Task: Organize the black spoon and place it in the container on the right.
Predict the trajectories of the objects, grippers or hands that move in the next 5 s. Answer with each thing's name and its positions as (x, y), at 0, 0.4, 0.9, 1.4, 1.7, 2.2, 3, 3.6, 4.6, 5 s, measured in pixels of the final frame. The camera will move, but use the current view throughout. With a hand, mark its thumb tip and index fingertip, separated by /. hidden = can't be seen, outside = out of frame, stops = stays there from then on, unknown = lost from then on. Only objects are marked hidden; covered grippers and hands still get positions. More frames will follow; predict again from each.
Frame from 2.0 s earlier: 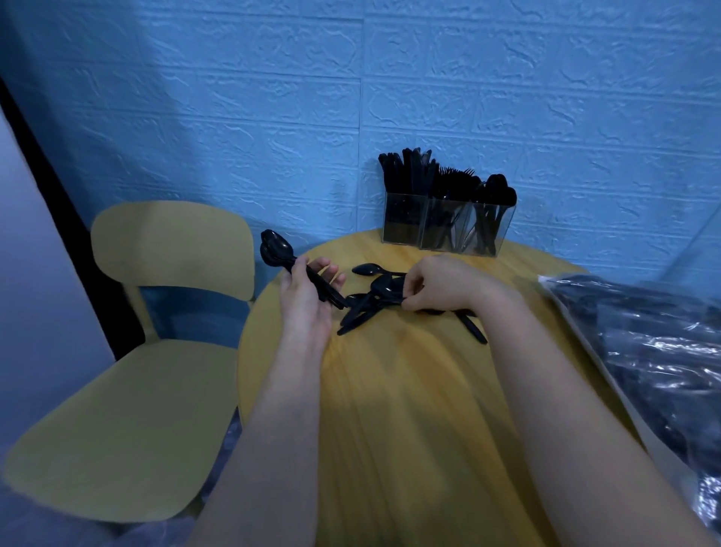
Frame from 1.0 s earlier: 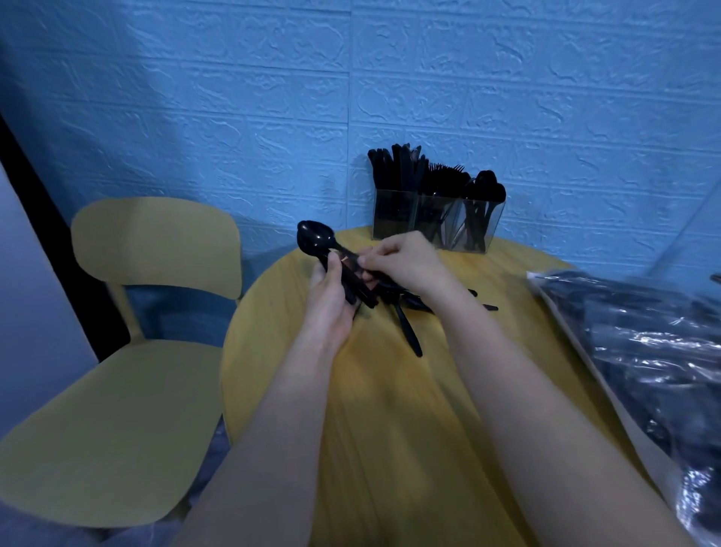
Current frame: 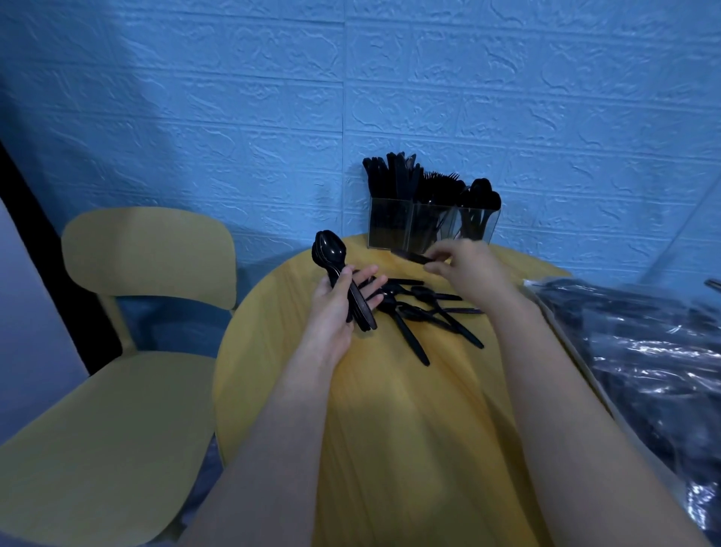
bunch of black plastic spoons: (344, 280) (364, 288) (370, 281) (408, 265) (460, 243) (521, 180) (475, 209) stops
black plastic spoon: (426, 259) (392, 295) (400, 251) (426, 234) hidden hidden hidden hidden hidden hidden
left hand: (347, 267)/(358, 263) (377, 278)/(386, 278) (383, 270)/(393, 273) (423, 252)/(429, 265) (471, 235)/(472, 251) (455, 215)/(464, 206) (460, 204)/(466, 201) (404, 231)/(415, 222) (367, 272)/(378, 269) (380, 273)/(393, 271)
right hand: (425, 263)/(421, 253) (391, 278)/(375, 282) (391, 248)/(402, 214) (422, 238)/(418, 226) (458, 196)/(452, 204) (531, 147)/(542, 147) (466, 185)/(494, 165) (447, 227)/(444, 223) (457, 300)/(451, 298) (431, 297)/(432, 296)

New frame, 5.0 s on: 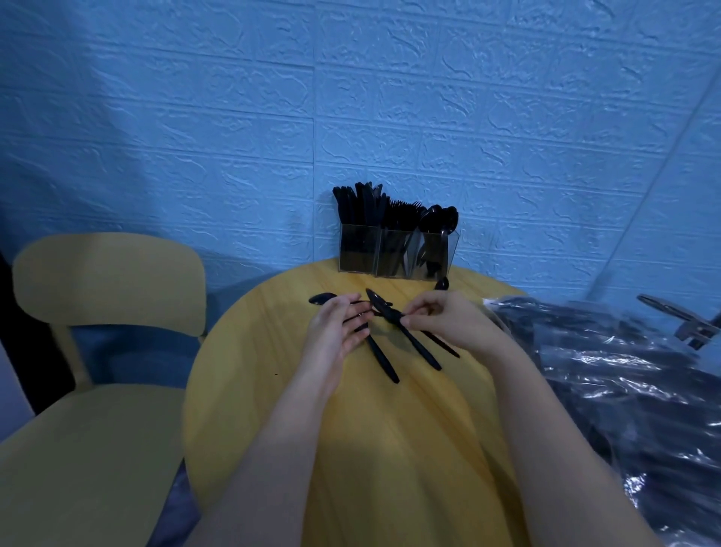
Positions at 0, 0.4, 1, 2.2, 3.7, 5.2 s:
bunch of black plastic spoons: hidden (374, 305) (351, 304) (348, 300) (313, 286) (327, 294)
black plastic spoon: (415, 343) (415, 343) (415, 343) (406, 320) hidden hidden
left hand: (350, 296)/(363, 294) (391, 304)/(391, 292) (373, 310)/(378, 290) (350, 294)/(366, 298) (321, 281)/(338, 280) (332, 283)/(346, 285)
right hand: (399, 317)/(400, 316) (371, 295)/(372, 293) (436, 302)/(453, 312) (390, 317)/(394, 330) (368, 338)/(380, 336) (388, 305)/(388, 296)

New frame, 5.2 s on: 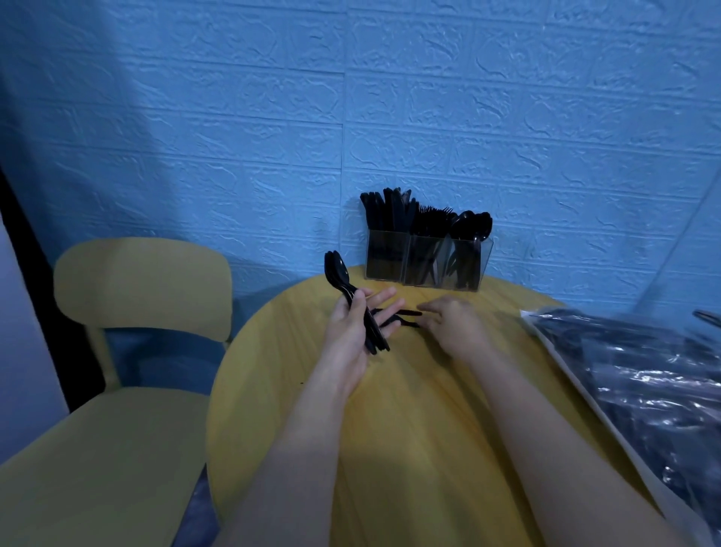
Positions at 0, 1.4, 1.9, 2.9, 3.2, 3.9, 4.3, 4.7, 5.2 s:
bunch of black plastic spoons: (355, 300) (352, 297) (314, 299) (357, 310) (347, 308) (342, 309) (356, 312) (370, 313) (383, 314)
black plastic spoon: hidden hidden (355, 349) (361, 299) hidden hidden hidden hidden hidden
black plastic spoon: (410, 324) (410, 324) (410, 324) (399, 313) (396, 311) (391, 316) (412, 319) (394, 296) (389, 299)
left hand: (360, 289)/(376, 291) (357, 287)/(372, 282) (314, 287)/(328, 281) (362, 296)/(374, 289) (358, 300)/(364, 298) (354, 302)/(355, 293) (368, 306)/(373, 296) (382, 309)/(389, 298) (396, 308)/(406, 304)
right hand: (417, 314)/(417, 304) (367, 283)/(362, 284) (349, 334)/(352, 336) (368, 294)/(355, 274) (404, 299)/(398, 288) (394, 316)/(396, 303) (416, 323)/(421, 322) (396, 298)/(392, 302) (391, 294)/(397, 302)

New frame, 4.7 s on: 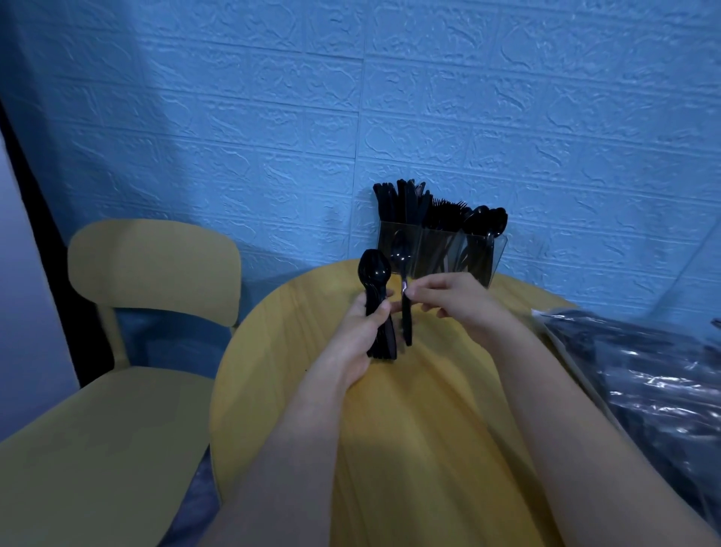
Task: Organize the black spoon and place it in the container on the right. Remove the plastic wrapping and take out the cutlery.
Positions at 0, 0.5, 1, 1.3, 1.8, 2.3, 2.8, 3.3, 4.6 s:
bunch of black plastic spoons: (379, 305) (391, 306) (457, 282) (523, 231) (507, 198) (481, 238) (481, 238) (481, 238) hidden
large clear plastic bag of cutlery: (653, 397) (653, 397) (653, 397) (653, 397) (653, 397) (653, 397) (653, 397) (653, 397) outside
left hand: (391, 300)/(398, 290) (406, 300)/(415, 296) (475, 282)/(484, 284) (466, 248)/(471, 249) (458, 243)/(470, 226) (462, 240)/(472, 223) (470, 254)/(471, 233) (650, 413)/(646, 383) outside
right hand: (406, 290)/(402, 294) (401, 286)/(407, 294) (460, 246)/(465, 248) (541, 199)/(540, 201) (520, 174)/(523, 174) (478, 221)/(481, 196) (521, 247)/(518, 240) outside outside

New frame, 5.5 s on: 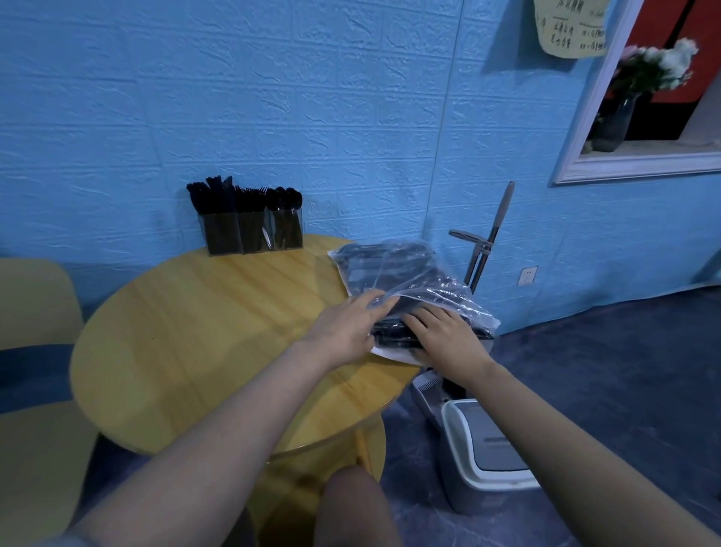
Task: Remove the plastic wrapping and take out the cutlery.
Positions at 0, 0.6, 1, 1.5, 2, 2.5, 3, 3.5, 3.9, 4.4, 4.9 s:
bundle of wrapped cutlery packets: (415, 332) (413, 325) (407, 329) (406, 351) (409, 369) (380, 388) (292, 386) (217, 328) (223, 310) (204, 291) (196, 277)
left hand: (374, 328)/(399, 285) (361, 326)/(392, 291) (356, 324)/(394, 290) (375, 349)/(390, 300) (354, 337)/(380, 311) (352, 344)/(367, 328) (284, 334)/(304, 336) (198, 309)/(213, 308) (209, 319)/(192, 299) (202, 307)/(192, 286) (198, 287)/(187, 269)
right hand: (420, 353)/(409, 321) (413, 337)/(406, 310) (412, 358)/(408, 321) (420, 382)/(398, 341) (415, 373)/(392, 355) (377, 395)/(354, 375) (291, 388)/(264, 371) (254, 348)/(200, 330) (282, 312)/(242, 284) (208, 304)/(231, 280) (211, 278)/(225, 261)

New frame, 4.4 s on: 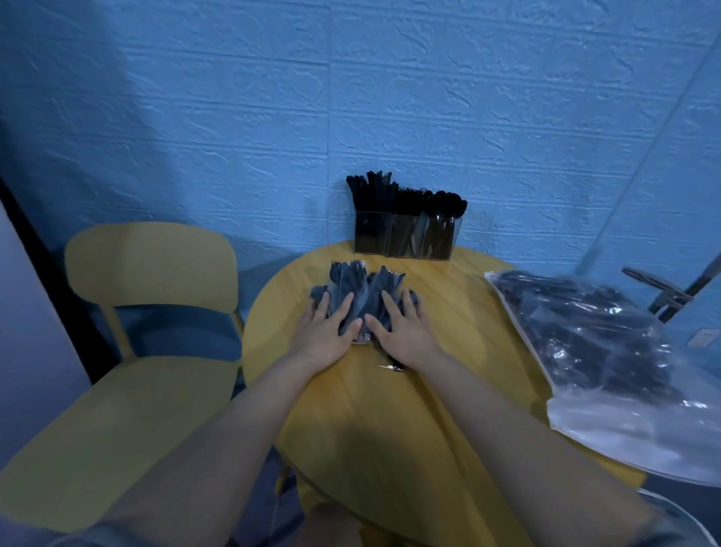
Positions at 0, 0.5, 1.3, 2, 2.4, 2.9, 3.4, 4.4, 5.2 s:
large clear plastic bag of cutlery: (603, 361) (603, 361) (601, 355) (628, 353) (631, 351) (636, 353) (640, 356) (697, 390) outside
bundle of wrapped cutlery packets: (363, 299) (355, 281) (366, 294) stops
bundle of wrapped cutlery packets: hidden hidden hidden (605, 372) (600, 374) (592, 371) (596, 377) (662, 450) (467, 336)
left hand: (360, 317)/(349, 290) (356, 292)/(344, 269) (610, 429)/(620, 398) (601, 360)/(658, 342) (595, 348)/(653, 329) (590, 353)/(666, 334) (606, 361)/(667, 341) (630, 407)/(675, 399) (514, 337)/(502, 337)
right hand: (366, 315)/(386, 290) (372, 287)/(382, 268) (672, 352)/(659, 339) (600, 400)/(607, 369) (627, 387)/(604, 350) (600, 390)/(572, 336) (603, 408)/(576, 351) (663, 470)/(660, 418) (502, 319)/(449, 281)

